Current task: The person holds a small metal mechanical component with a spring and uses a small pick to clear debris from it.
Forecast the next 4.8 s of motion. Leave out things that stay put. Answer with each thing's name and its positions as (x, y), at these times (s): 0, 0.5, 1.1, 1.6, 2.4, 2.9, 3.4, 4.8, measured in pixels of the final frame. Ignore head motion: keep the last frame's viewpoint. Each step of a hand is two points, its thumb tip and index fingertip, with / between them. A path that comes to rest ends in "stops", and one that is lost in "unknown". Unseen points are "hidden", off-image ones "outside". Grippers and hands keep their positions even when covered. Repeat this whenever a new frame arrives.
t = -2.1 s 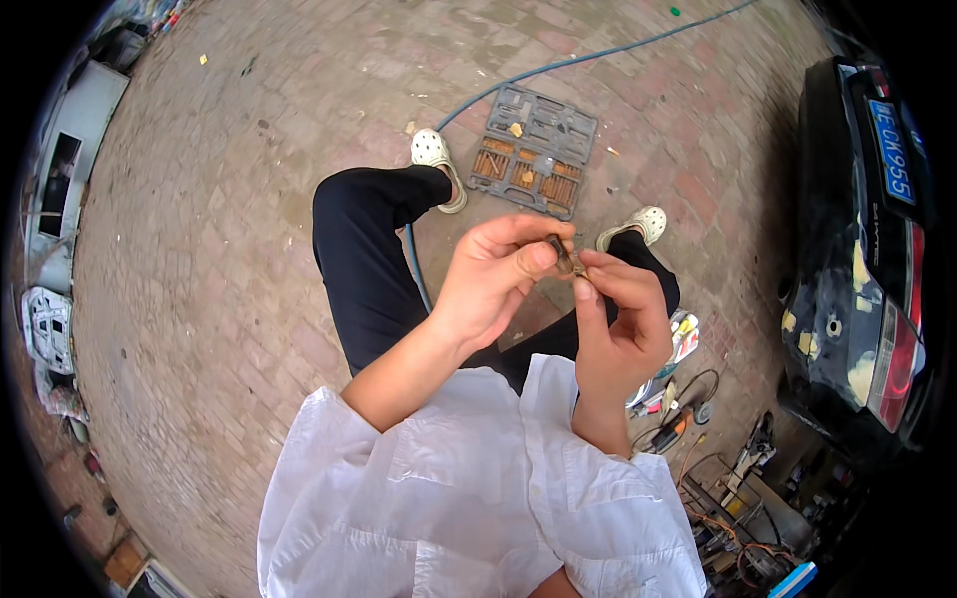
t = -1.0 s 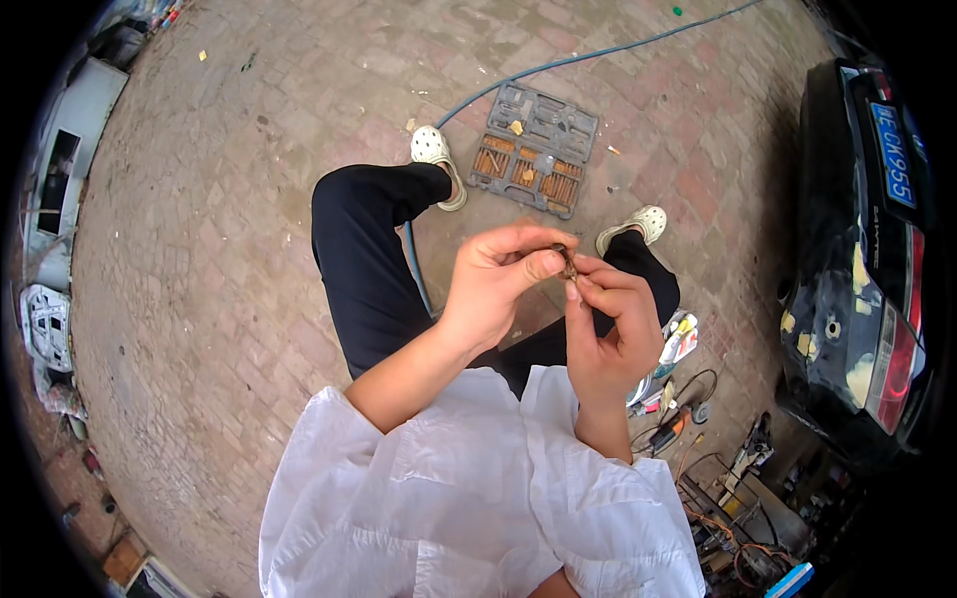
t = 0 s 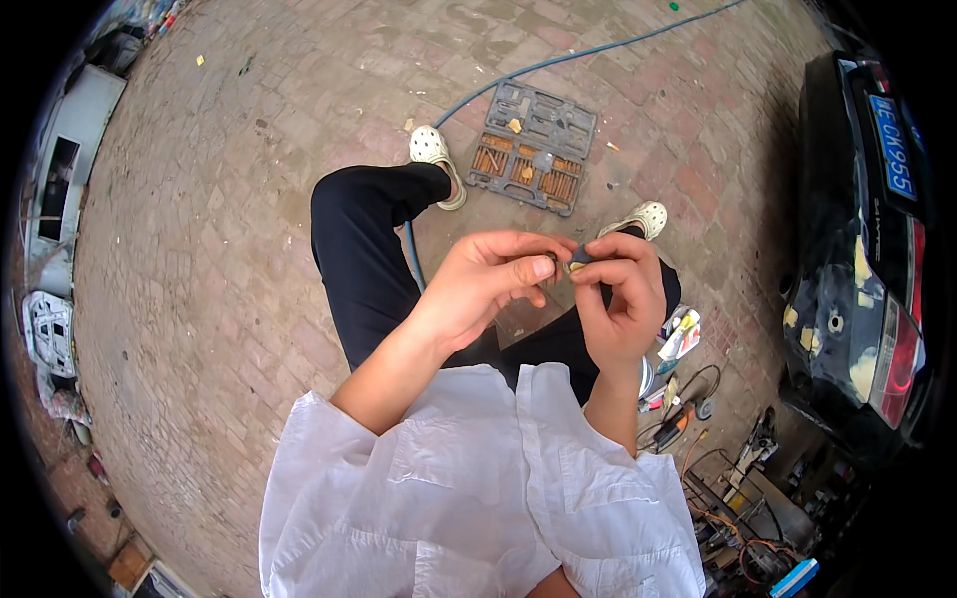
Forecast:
small cylindrical metal component: (556, 266) (567, 273) (558, 253) stops
small metal ring cap: (579, 259) (594, 261) (580, 279) stops
left hand: (543, 258)/(561, 250) (564, 283)/(574, 261) (547, 253)/(562, 232) (550, 250)/(561, 230) (561, 262)/(568, 239) (559, 260)/(567, 238) (563, 256)/(568, 233) (556, 253)/(570, 232)
right hand: (581, 274)/(584, 275) (590, 267)/(598, 255) (567, 283)/(586, 282) (567, 283)/(586, 278) (570, 277)/(583, 270) stops

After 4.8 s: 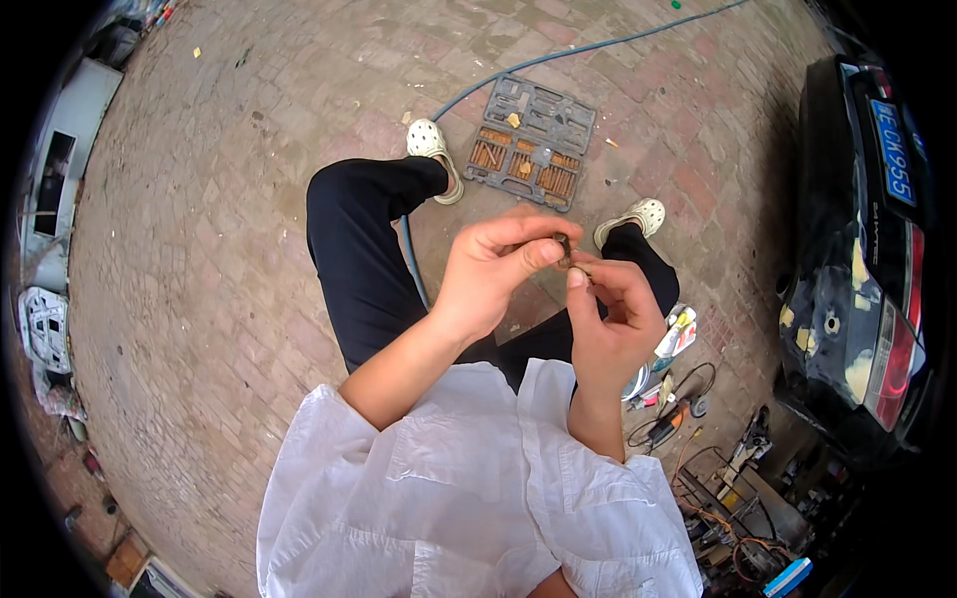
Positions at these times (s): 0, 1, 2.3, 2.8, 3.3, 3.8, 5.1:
small cylindrical metal component: (562, 244) (566, 245) (636, 268) (633, 70) outside hidden hidden
small metal ring cap: (580, 272) (574, 267) (660, 291) (649, 88) outside hidden hidden
left hand: (558, 251)/(572, 230) (568, 253)/(578, 236) (624, 253)/(654, 248) (627, 67)/(638, 66) outside unknown
right hand: (571, 276)/(582, 270) (571, 275)/(585, 273) (655, 299)/(666, 282) (649, 92)/(651, 86) outside unknown

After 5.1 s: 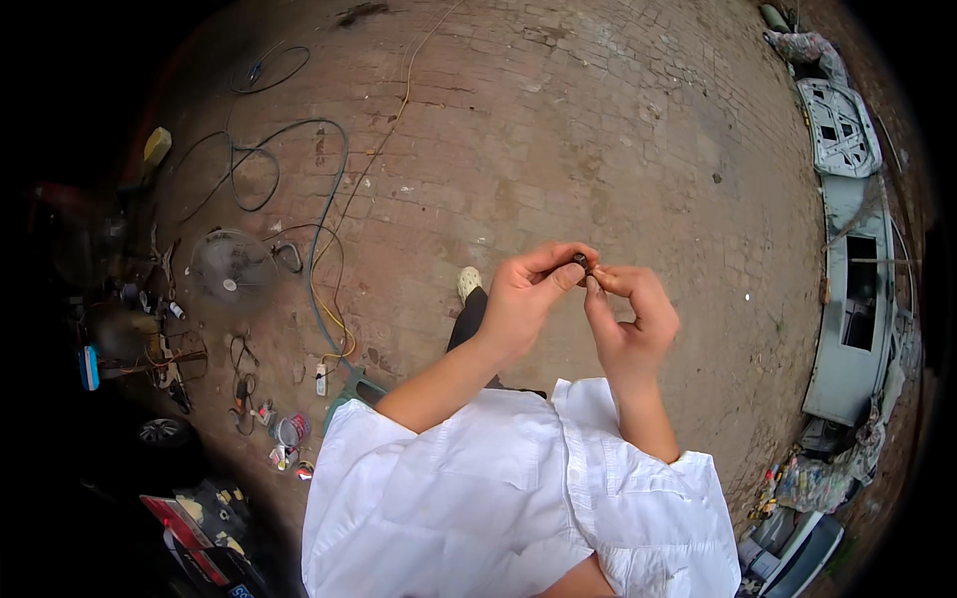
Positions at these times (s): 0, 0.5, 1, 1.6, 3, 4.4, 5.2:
small cylindrical metal component: (580, 263) outside outside outside outside outside outside
small metal ring cap: (592, 275) outside outside outside hidden hidden hidden
left hand: (578, 276)/(588, 259) outside outside outside outside outside outside
right hand: (595, 289)/(607, 287) outside outside outside outside outside outside

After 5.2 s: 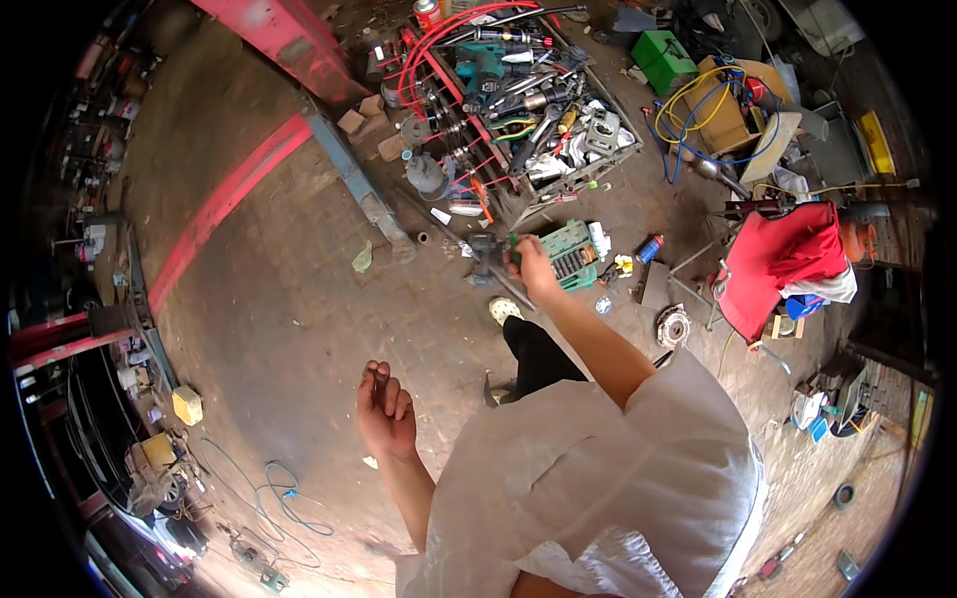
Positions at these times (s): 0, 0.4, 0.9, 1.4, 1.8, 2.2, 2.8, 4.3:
small cylindrical metal component: (372, 377) (391, 350) (408, 302) (416, 301) (398, 310) (337, 374) outside outside
green-handled screwdriver: (514, 244) (569, 199) (543, 185) (546, 186) (546, 186) hidden hidden hidden
thin pick with dark handle: hidden hidden hidden (594, 104) (632, 87) (438, 246) outside outside
left hand: (367, 375)/(372, 365) (380, 345)/(387, 336) (400, 291)/(408, 285) (406, 294)/(414, 289) (394, 312)/(398, 304) (326, 384)/(343, 363) outside outside
right hand: (521, 240)/(517, 242) (553, 199)/(559, 206) (541, 198)/(547, 210) (597, 105)/(595, 101) (622, 97)/(625, 98) (446, 245)/(429, 250) outside outside

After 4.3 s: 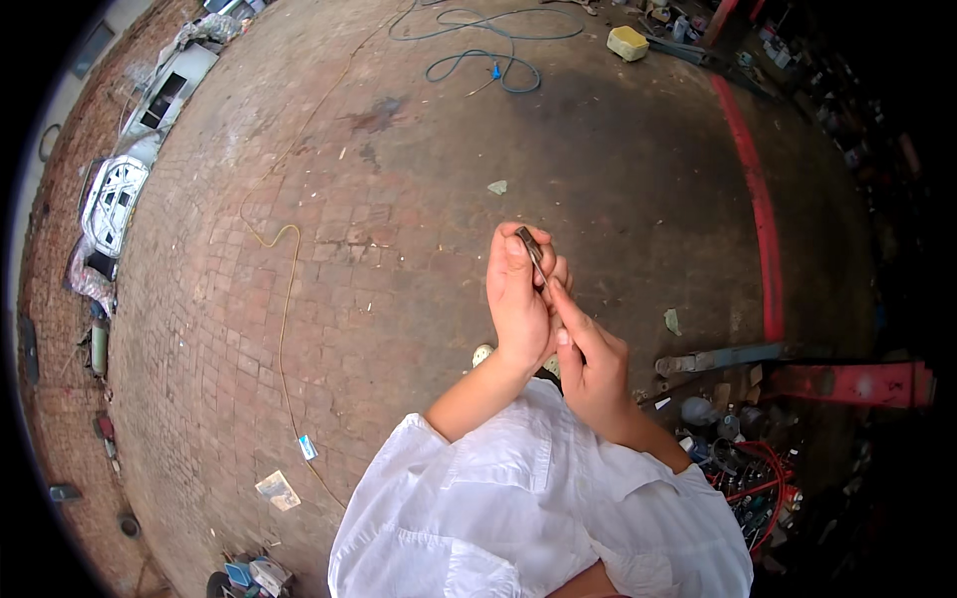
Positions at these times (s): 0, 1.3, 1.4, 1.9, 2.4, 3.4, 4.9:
small cylindrical metal component: (528, 242) (458, 178) (438, 173) (393, 116) (373, 23) outside (245, 48)
thin pick with dark handle: (549, 287) (490, 216) (470, 209) (417, 141) (413, 38) outside (255, 40)
left hand: (508, 237)/(541, 240) (436, 177)/(469, 179) (419, 171)/(449, 174) (378, 115)/(403, 119) unknown
right hand: (564, 326)/(557, 283) (512, 263)/(496, 214) (495, 255)/(475, 206) (436, 175)/(419, 136) (430, 55)/(416, 31) outside (269, 33)/(253, 36)

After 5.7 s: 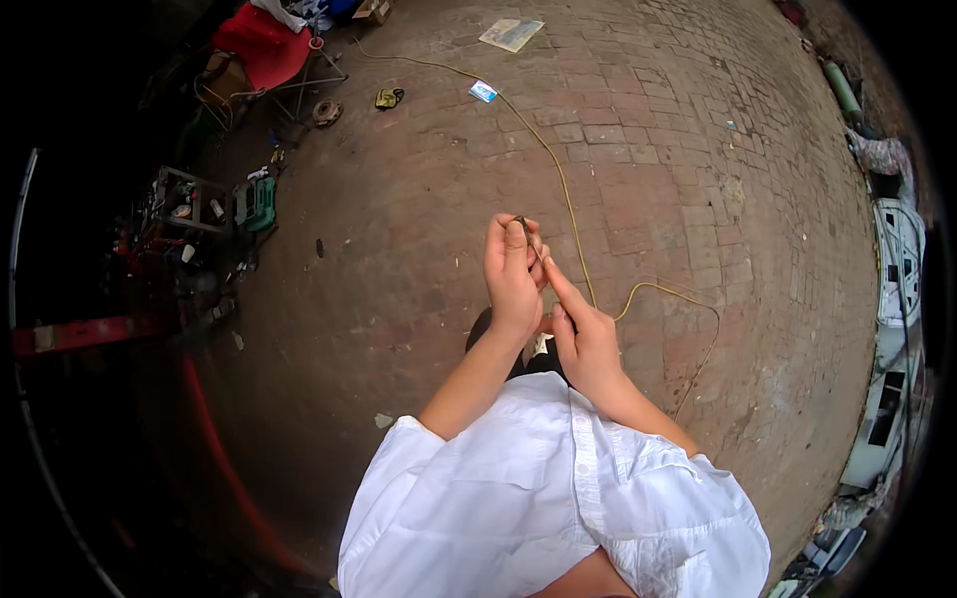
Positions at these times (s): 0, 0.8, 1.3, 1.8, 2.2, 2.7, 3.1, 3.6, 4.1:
small cylindrical metal component: (522, 226) outside outside outside outside outside outside outside hidden
thin pick with dark handle: (543, 265) outside outside outside outside outside outside outside outside
left hand: (514, 221)/(533, 230) outside outside outside outside outside outside outside outside
right hand: (560, 307)/(556, 260) outside outside outside outside outside outside outside outside

